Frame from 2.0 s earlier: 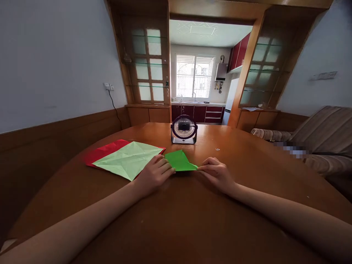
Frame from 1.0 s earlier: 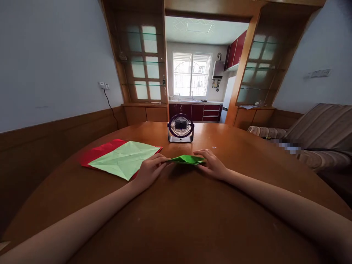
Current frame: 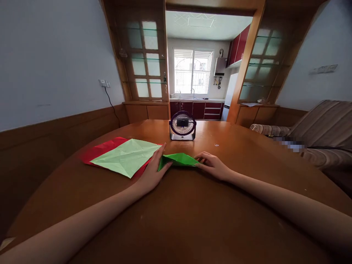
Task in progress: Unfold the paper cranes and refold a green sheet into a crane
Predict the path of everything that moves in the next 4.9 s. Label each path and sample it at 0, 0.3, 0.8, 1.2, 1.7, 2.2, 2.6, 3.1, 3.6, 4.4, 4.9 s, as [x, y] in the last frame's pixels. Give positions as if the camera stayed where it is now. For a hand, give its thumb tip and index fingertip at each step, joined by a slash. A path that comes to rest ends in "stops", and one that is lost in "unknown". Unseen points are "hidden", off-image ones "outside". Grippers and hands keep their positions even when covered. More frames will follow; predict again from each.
bright green folded origami paper: [180, 159] [182, 157] [183, 159] [182, 159] [183, 158] [184, 154] [187, 152] [184, 155] [182, 153] [178, 152] [176, 156]
left hand: [171, 161]/[168, 143] [173, 163]/[170, 145] [172, 167]/[174, 164] [175, 169]/[174, 162] [172, 164]/[172, 166] [172, 162]/[170, 162] [171, 158]/[171, 162] [172, 163]/[167, 161] [169, 159]/[166, 161] [178, 155]/[171, 148] [172, 154]/[171, 153]
right hand: [197, 166]/[195, 162] [200, 157]/[202, 159] [204, 153]/[208, 150] [202, 166]/[199, 160] [203, 164]/[200, 162] [203, 161]/[203, 161] [206, 156]/[206, 156] [204, 160]/[204, 161] [204, 162]/[202, 160] [195, 166]/[191, 166] [189, 169]/[188, 156]

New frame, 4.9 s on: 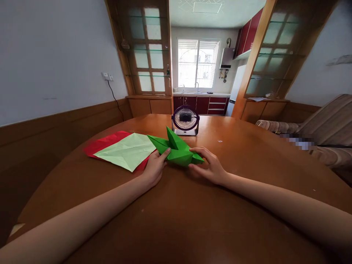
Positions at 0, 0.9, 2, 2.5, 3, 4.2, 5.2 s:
bright green folded origami paper: [178, 151] [180, 160] [178, 149] [183, 154] [189, 153] [190, 153] [184, 150]
left hand: [173, 149]/[172, 148] [170, 150]/[167, 161] [169, 150]/[166, 155] [174, 155]/[169, 140] [180, 162]/[182, 155] [181, 170]/[186, 156] [174, 157]/[174, 153]
right hand: [191, 165]/[189, 152] [189, 182]/[186, 163] [192, 171]/[194, 140] [194, 158]/[192, 158] [196, 155]/[196, 149] [196, 156]/[199, 150] [196, 154]/[196, 154]

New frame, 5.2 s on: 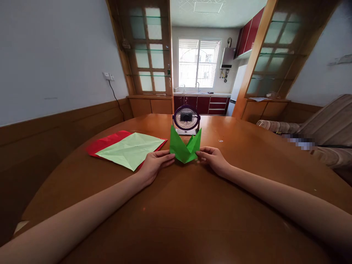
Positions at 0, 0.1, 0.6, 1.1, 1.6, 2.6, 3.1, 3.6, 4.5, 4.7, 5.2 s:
bright green folded origami paper: [185, 149] [185, 148] [184, 152] [186, 151] [186, 155] [184, 153] [182, 155] [181, 158] [198, 170] stops
left hand: [175, 156]/[175, 152] [174, 155]/[174, 153] [176, 156]/[171, 154] [177, 153]/[180, 149] [180, 152]/[185, 154] [195, 138]/[194, 134] [194, 139]/[194, 136] [190, 134]/[190, 134] [185, 150]/[187, 148] [186, 152]/[190, 148] [183, 153]/[187, 152]
right hand: [197, 153]/[197, 154] [197, 152]/[197, 153] [196, 153]/[197, 154] [193, 159]/[193, 155] [192, 153]/[189, 154] [194, 138]/[192, 141] [193, 142]/[188, 143] [189, 152]/[189, 151] [191, 166]/[188, 162] [191, 167]/[189, 164] [191, 167]/[190, 165]

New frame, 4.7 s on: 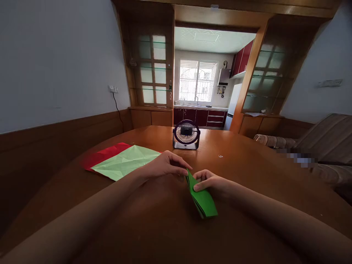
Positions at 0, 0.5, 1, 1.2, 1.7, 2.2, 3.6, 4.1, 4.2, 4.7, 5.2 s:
bright green folded origami paper: [202, 197] [201, 198] [194, 195] [195, 193] [194, 194] [195, 192] [199, 194] [197, 194] [197, 194] [189, 188] [191, 189]
left hand: [189, 176]/[192, 171] [186, 177]/[189, 174] [187, 169]/[186, 168] [192, 174]/[190, 166] [191, 171]/[186, 178] [187, 166]/[186, 168] [185, 171]/[186, 170] [185, 172]/[188, 173] [186, 173]/[186, 177] [178, 174]/[177, 177] [191, 186]/[192, 178]
right hand: [194, 192]/[191, 187] [194, 191]/[192, 188] [190, 185]/[189, 184] [189, 184]/[190, 183] [189, 186]/[189, 184] [192, 184]/[190, 183] [191, 186]/[194, 185] [189, 187]/[192, 186] [189, 187]/[191, 185] [191, 187]/[189, 178] [193, 190]/[190, 188]

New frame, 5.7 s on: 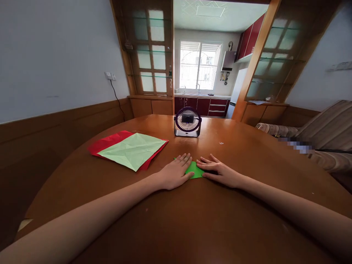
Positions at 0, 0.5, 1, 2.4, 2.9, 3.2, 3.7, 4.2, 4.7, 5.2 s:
left hand: [195, 173]/[193, 158] [192, 178]/[188, 156] [197, 181]/[200, 167] [193, 172]/[183, 157] [193, 176]/[179, 156] [191, 177]/[178, 156] [190, 180]/[186, 157] [189, 183]/[186, 160] stops
right hand: [203, 176]/[194, 165] [206, 176]/[197, 168] [207, 181]/[198, 181] [196, 175]/[187, 167] [197, 177]/[188, 166] [198, 178]/[186, 169] [198, 186]/[186, 174] [201, 198]/[186, 176] [203, 199]/[187, 178] [207, 199]/[192, 179]

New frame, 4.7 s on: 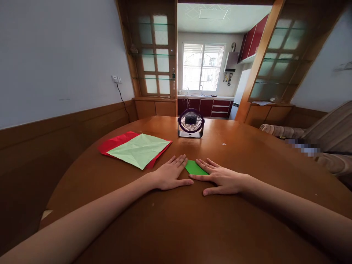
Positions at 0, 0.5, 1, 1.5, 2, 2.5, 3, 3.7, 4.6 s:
bright green folded origami paper: [194, 168] [195, 169] [195, 168] [195, 168] [192, 169] [190, 172] [196, 177] [194, 176] [193, 168]
left hand: [193, 183]/[189, 159] [193, 183]/[188, 159] [192, 184]/[188, 160] [188, 169]/[189, 161] [184, 169]/[185, 165] [185, 171]/[190, 165] [187, 175]/[189, 172] [184, 167]/[184, 171] [185, 167]/[181, 162]
right hand: [206, 196]/[191, 176] [209, 196]/[195, 177] [212, 186]/[201, 179] [213, 182]/[204, 179] [199, 178]/[197, 167] [199, 172]/[191, 167] [202, 171]/[194, 167] [203, 172]/[195, 165] [198, 164]/[202, 164]

